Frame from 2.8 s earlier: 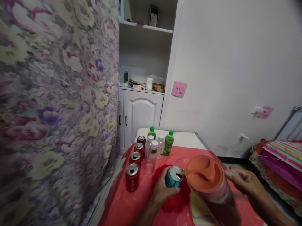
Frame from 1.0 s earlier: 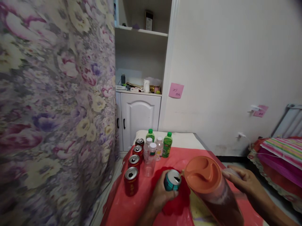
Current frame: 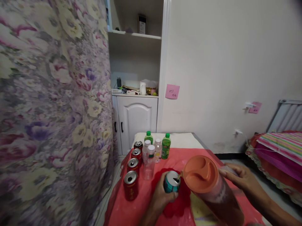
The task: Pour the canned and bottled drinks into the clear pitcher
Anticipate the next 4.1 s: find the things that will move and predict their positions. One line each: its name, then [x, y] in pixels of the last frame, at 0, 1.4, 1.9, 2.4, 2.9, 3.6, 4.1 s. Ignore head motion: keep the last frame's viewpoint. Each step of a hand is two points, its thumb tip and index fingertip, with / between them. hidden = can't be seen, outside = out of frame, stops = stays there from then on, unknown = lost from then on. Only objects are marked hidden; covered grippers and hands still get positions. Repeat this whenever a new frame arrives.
clear pitcher with orange lid: [210, 191] [210, 192] [210, 193] [209, 193] [205, 193] [206, 191] [207, 172]
left hand: [176, 197]/[173, 174] [176, 197]/[174, 174] [176, 196]/[173, 175] [176, 196]/[174, 174] [177, 196]/[175, 174] [175, 190]/[170, 172] [175, 188]/[169, 172]
right hand: [218, 169]/[228, 181] [217, 170]/[226, 182] [217, 171]/[227, 183] [216, 171]/[226, 183] [215, 172]/[227, 183] [220, 171]/[233, 184] [226, 165]/[232, 177]

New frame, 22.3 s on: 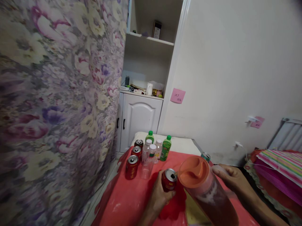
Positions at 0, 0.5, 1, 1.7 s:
clear pitcher with orange lid: [204, 190] [201, 190] [197, 191] [205, 173]
left hand: [173, 194]/[170, 173] [174, 194]/[170, 173] [176, 191]/[170, 172] [171, 185]/[165, 169]
right hand: [212, 169]/[217, 179] [210, 170]/[217, 182] [209, 173]/[219, 184] [224, 168]/[227, 181]

